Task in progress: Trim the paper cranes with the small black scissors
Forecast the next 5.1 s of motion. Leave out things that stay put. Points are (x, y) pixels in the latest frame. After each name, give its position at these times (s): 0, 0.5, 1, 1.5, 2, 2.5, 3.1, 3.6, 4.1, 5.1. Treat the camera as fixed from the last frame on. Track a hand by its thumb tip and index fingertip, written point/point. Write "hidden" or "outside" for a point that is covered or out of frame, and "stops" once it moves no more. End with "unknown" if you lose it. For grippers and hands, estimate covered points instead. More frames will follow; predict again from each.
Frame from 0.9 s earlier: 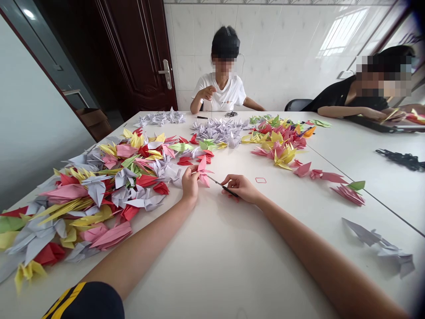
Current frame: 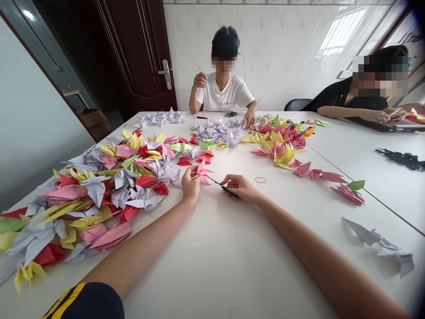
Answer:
small black scissors: (223, 187) (221, 185) (221, 186) (221, 186) (222, 185) (223, 184) (223, 184) (259, 160) (239, 166) (234, 169)
pink paper crane: (203, 172) (201, 172) (201, 173) (201, 173) (197, 169) (191, 169) (193, 167) (265, 131) hidden hidden
left hand: (200, 177)/(201, 169) (200, 176)/(200, 170) (200, 175)/(200, 170) (200, 175)/(200, 170) (196, 172)/(195, 170) (190, 165)/(188, 169) (190, 166)/(190, 169) (190, 166)/(192, 169) (201, 171)/(198, 169) (185, 157)/(179, 153)
right hand: (221, 191)/(222, 188) (221, 191)/(222, 189) (221, 191)/(221, 188) (221, 191)/(222, 189) (223, 189)/(224, 187) (225, 189)/(224, 187) (224, 188)/(223, 186) (256, 157)/(254, 164) (235, 169)/(239, 167) (232, 173)/(234, 170)

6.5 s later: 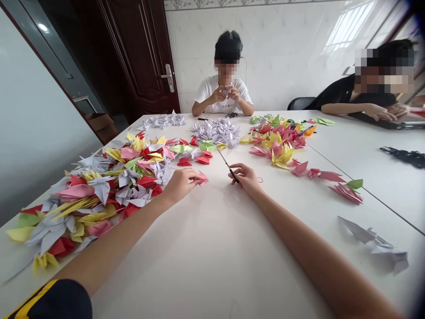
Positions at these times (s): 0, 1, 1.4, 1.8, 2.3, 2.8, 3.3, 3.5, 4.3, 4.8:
small black scissors: (230, 169) (228, 171) (227, 170) (228, 169) (229, 175) (226, 183) (226, 184) stops
pink paper crane: (201, 178) (220, 179) (220, 178) (211, 174) (211, 171) (204, 170) stops
left hand: (201, 181)/(204, 182) (216, 182)/(220, 179) (219, 183)/(223, 177) (214, 172)/(212, 169) (213, 172)/(210, 166) (205, 169)/(206, 162) (207, 172)/(209, 164) stops
right hand: (228, 174)/(229, 169) (228, 174)/(227, 170) (228, 174)/(227, 170) (229, 174)/(228, 170) (232, 179)/(231, 176) (229, 188)/(228, 185) (227, 187)/(230, 189) stops

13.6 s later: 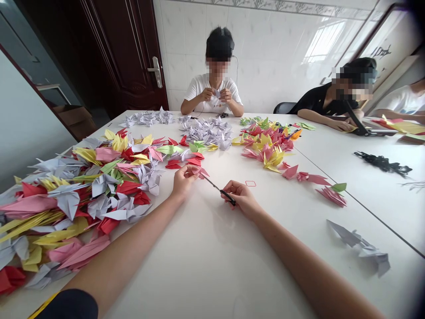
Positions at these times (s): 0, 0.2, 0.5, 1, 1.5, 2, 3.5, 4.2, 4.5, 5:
small black scissors: (220, 190) (220, 189) (220, 189) (219, 190) (220, 191) (225, 184) (219, 183) (214, 187) (237, 172) (231, 173)
pink paper crane: (199, 172) (199, 172) (198, 172) (199, 172) (197, 172) (194, 171) (190, 166) (192, 166) (232, 140) hidden
left hand: (202, 173)/(197, 170) (202, 172)/(197, 170) (202, 173)/(197, 170) (201, 173)/(197, 170) (199, 172)/(198, 168) (200, 176)/(197, 167) (193, 165)/(188, 168) (191, 165)/(189, 168) (185, 164)/(182, 166) (190, 168)/(188, 169)
right hand: (221, 194)/(226, 193) (221, 193)/(225, 194) (221, 193)/(225, 193) (220, 194)/(224, 194) (222, 195)/(227, 195) (226, 188)/(230, 190) (220, 188)/(220, 185) (214, 195)/(214, 189) (234, 176)/(238, 176) (231, 177)/(238, 179)

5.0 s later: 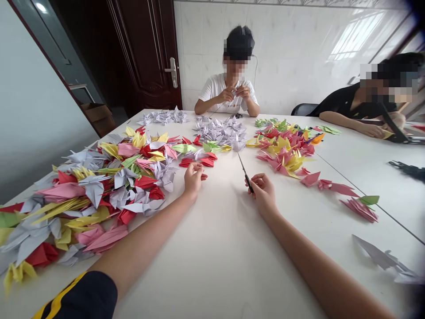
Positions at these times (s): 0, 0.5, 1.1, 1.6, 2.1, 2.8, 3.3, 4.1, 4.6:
small black scissors: (246, 175) (239, 179) (271, 180) (254, 172) (232, 185) (233, 182) stops
pink paper crane: (128, 150) (128, 150) (128, 150) (128, 150) (128, 150) hidden hidden (206, 165) (212, 181)
left hand: (204, 166)/(201, 168) (209, 173)/(210, 173) (210, 174)/(210, 173) (210, 174)/(213, 174) (207, 156)/(210, 155) (135, 157)/(134, 144) unknown
right hand: (246, 178)/(253, 182) (241, 183)/(246, 185) (271, 176)/(277, 182) (254, 179)/(265, 180) (235, 193)/(241, 187) (233, 190)/(238, 185) stops

